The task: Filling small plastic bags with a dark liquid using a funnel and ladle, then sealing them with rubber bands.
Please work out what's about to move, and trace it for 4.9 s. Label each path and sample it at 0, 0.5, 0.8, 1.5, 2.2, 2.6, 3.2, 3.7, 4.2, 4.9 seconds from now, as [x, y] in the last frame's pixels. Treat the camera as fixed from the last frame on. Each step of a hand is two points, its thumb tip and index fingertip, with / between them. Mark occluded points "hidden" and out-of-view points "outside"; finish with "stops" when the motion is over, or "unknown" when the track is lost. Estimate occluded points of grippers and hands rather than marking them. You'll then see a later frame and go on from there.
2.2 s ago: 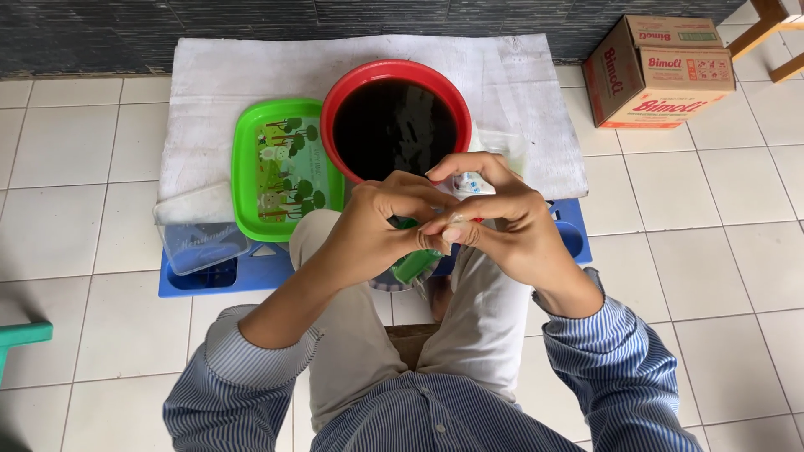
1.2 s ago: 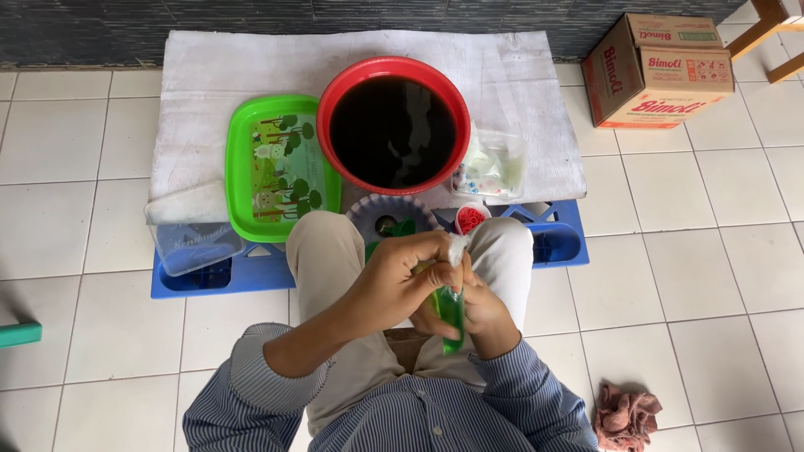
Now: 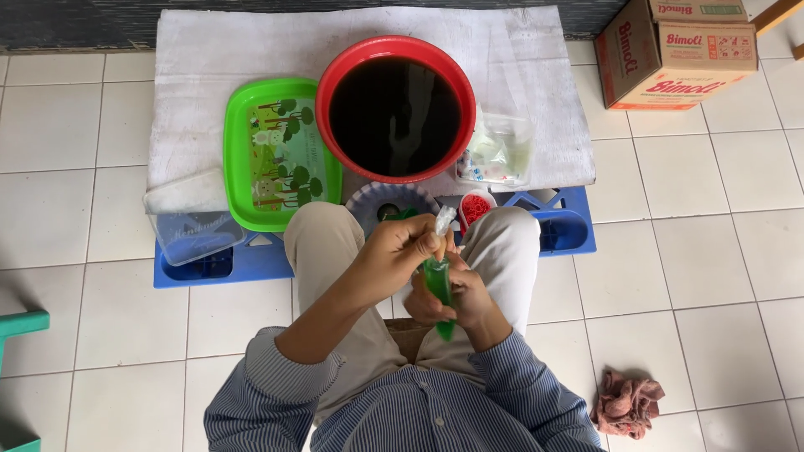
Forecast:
slim plastic bag of green liquid: [438, 284] [457, 236] [483, 191] [498, 174] [478, 182] [459, 192] [378, 260] [387, 309] [387, 301] [395, 251]
red rubber band: hidden hidden hidden hidden hidden [484, 207] [416, 238] [400, 249] [432, 220] [449, 232]
left hand: [446, 229]/[442, 262] [483, 196]/[481, 218] [497, 183]/[483, 193] [506, 172]/[495, 177] [501, 180]/[488, 186] [486, 192]/[471, 200] [406, 254]/[407, 259] [363, 278]/[394, 279] [397, 225]/[404, 227] [407, 230]/[411, 230]
right hand: [431, 272]/[424, 303] [437, 247]/[442, 245] [480, 208]/[473, 198] [482, 229]/[487, 226] [495, 205]/[494, 207] [483, 201]/[479, 202] [430, 233]/[429, 233] [419, 240]/[408, 250] [500, 199]/[496, 225] [523, 223]/[515, 247]

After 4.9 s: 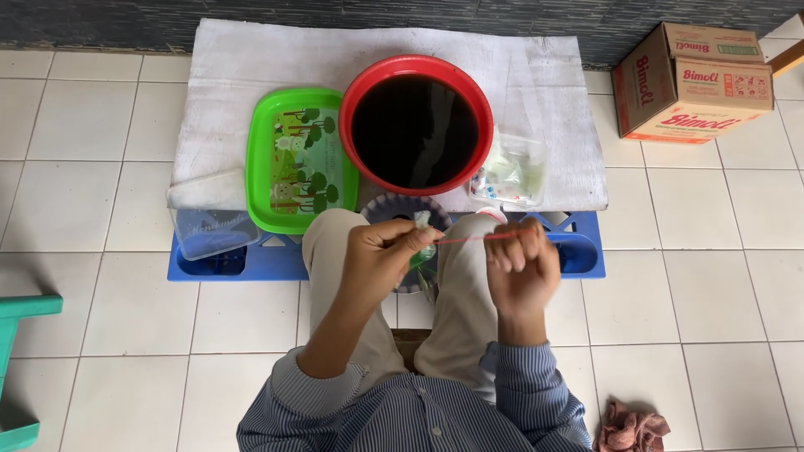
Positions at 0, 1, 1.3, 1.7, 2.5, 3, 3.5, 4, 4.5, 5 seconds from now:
slim plastic bag of green liquid: [420, 254] [405, 280] [473, 318] [458, 208] [445, 250] [430, 261] [443, 271] [415, 248] [424, 255] [423, 262]
red rubber band: [471, 239] [454, 243] hidden hidden hidden [435, 258] [458, 245] [438, 244] [432, 254] hidden
left hand: [432, 233]/[435, 235] [426, 250]/[431, 251] [456, 262]/[460, 259] [452, 240]/[452, 242] [443, 233]/[438, 242] [397, 233]/[406, 243] [435, 249]/[434, 254] [435, 248]/[433, 241] [423, 268]/[436, 247] [432, 261]/[430, 261]
right hand: [544, 235]/[534, 258] [491, 244]/[474, 257] [444, 281]/[435, 290] [433, 276]/[423, 262] [412, 282]/[406, 279] [474, 267]/[465, 296] [467, 251]/[440, 241] [432, 261]/[437, 263] [436, 263]/[442, 261] [440, 264]/[442, 257]

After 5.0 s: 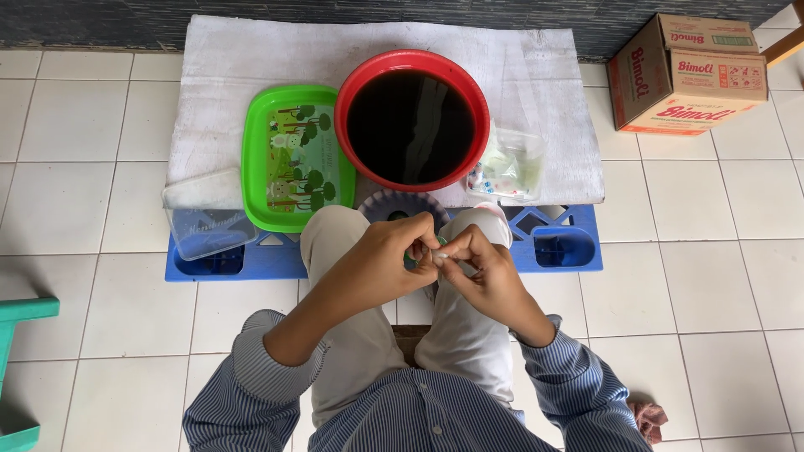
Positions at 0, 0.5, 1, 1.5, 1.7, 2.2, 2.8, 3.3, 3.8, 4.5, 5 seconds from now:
slim plastic bag of green liquid: [421, 260] [424, 268] [434, 267] [442, 268] [447, 271] [440, 261] [432, 265] [425, 268] [428, 257] [441, 275] [431, 277]
red rubber band: hidden hidden hidden hidden hidden [451, 256] [443, 239] [441, 234] [438, 240] [461, 238] [447, 246]
left hand: [429, 259]/[427, 259] [439, 247]/[439, 245] [444, 277]/[450, 257] [450, 262]/[441, 260] [453, 258]/[448, 259] [437, 248]/[433, 249] [432, 238]/[454, 246] [415, 241]/[438, 235] [421, 242]/[426, 226] [437, 243]/[452, 259] [430, 239]/[439, 247]
right hand: [437, 262]/[440, 254] [434, 260]/[433, 256] [440, 271]/[438, 267] [441, 261]/[438, 258] [445, 260]/[444, 253] [481, 233]/[485, 266] [453, 248]/[434, 236] [444, 245]/[431, 234] [442, 252]/[453, 239] [462, 244]/[487, 227] [441, 251]/[458, 208]

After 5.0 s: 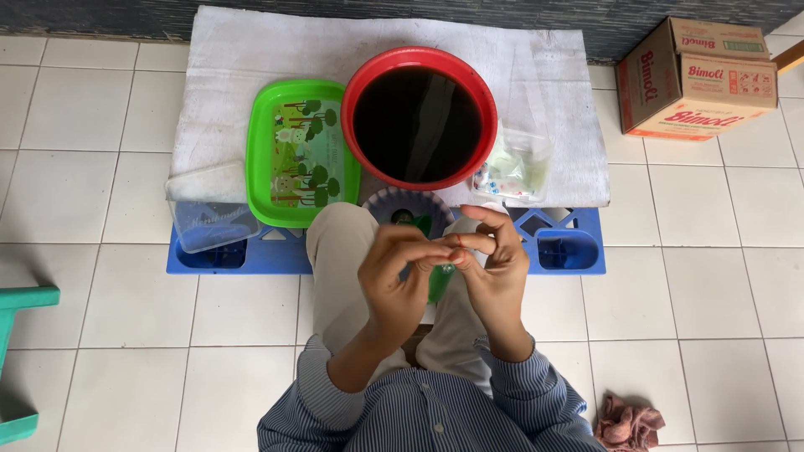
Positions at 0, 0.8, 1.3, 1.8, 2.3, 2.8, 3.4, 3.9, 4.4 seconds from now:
slim plastic bag of green liquid: [440, 279] [429, 250] [408, 264] [442, 301] [454, 263] [427, 293] [426, 280] [406, 313] [401, 313]
red rubber band: [457, 247] [450, 237] [441, 235] [455, 265] hidden hidden [445, 256] [441, 261] [438, 265]
left hand: [441, 240]/[450, 248] [448, 249]/[434, 225] [433, 242]/[434, 238] [448, 264]/[448, 263] [443, 250]/[445, 250] [432, 271]/[415, 265] [415, 259]/[453, 260] [434, 277]/[453, 259] [421, 269]/[433, 241]
right hand: [450, 252]/[468, 209] [456, 239]/[468, 227] [471, 254]/[453, 227] [494, 276]/[480, 285] [471, 231]/[443, 204] [442, 285]/[424, 225] [450, 256]/[435, 237] [447, 261]/[428, 255] [439, 264]/[441, 263]

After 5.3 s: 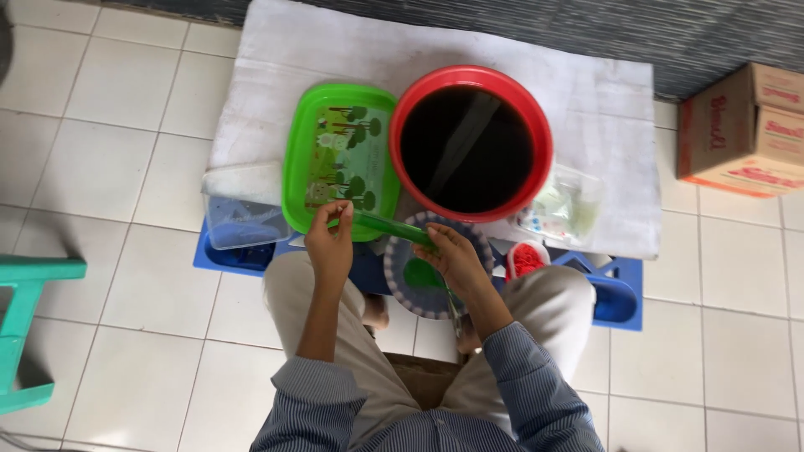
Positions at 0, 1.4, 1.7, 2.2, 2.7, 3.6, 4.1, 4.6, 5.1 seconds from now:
slim plastic bag of green liquid: [389, 227] [338, 223] [329, 224] stops
empty clear plastic bag: hidden hidden hidden [545, 221] [541, 224] [572, 218] [445, 242] [440, 265] [439, 275]
green plastic funnel: [450, 254] [450, 254] [450, 254] [450, 254] [450, 254] [450, 254] [450, 254] [455, 256] [474, 252]
left hand: [348, 208]/[346, 205] [373, 207]/[370, 199] [479, 212]/[480, 196] [541, 220]/[545, 210] [545, 215]/[537, 209] [562, 191]/[575, 201] [447, 234]/[453, 228] [451, 262]/[447, 257] [444, 270]/[440, 268]
right hand: [432, 232]/[427, 228] [389, 228]/[385, 214] [472, 220]/[472, 207] [545, 235]/[551, 228] [542, 219]/[545, 224] [642, 246]/[572, 234] [452, 294]/[454, 280] [451, 264]/[450, 259] [484, 276]/[475, 278]

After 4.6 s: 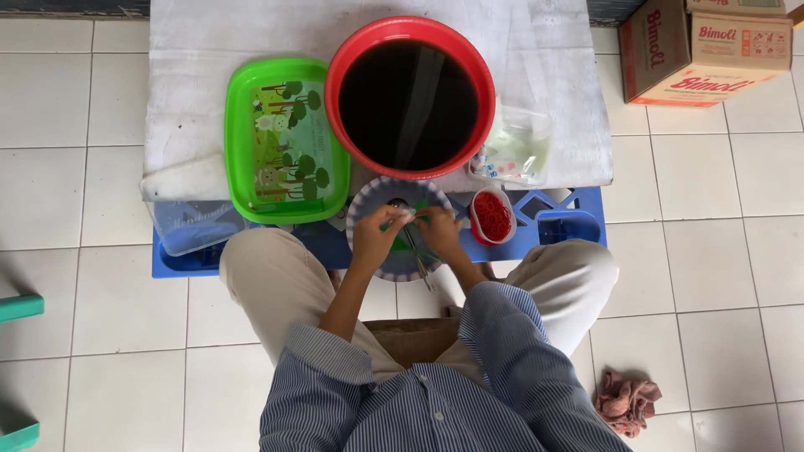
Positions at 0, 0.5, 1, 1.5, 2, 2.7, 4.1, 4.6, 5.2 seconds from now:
empty clear plastic bag: [400, 221] [401, 231] [406, 232] [408, 235] [403, 235] hidden [391, 131] [412, 142] [397, 148]
green plastic funnel: [421, 213] [428, 200] [430, 198] [436, 197] [429, 201] [409, 214] [386, 104] [383, 95] [395, 115]
green plastic ladle: [401, 244] [401, 244] [401, 244] [401, 244] [401, 244] hidden [435, 129] [424, 124] [408, 96]
left hand: [409, 215]/[406, 212] [405, 226]/[402, 225] [414, 232]/[409, 230] [414, 230]/[411, 231] [410, 227]/[408, 228] [405, 229]/[399, 210] [386, 125]/[344, 80] [401, 125]/[360, 66] [395, 133]/[359, 86]
right hand: [418, 221]/[416, 216] [441, 222]/[431, 224] [445, 220]/[431, 227] [448, 219]/[434, 226] [445, 221]/[432, 232] [419, 233]/[414, 244] [457, 129]/[466, 133] [449, 125]/[455, 131] [444, 98]/[446, 103]

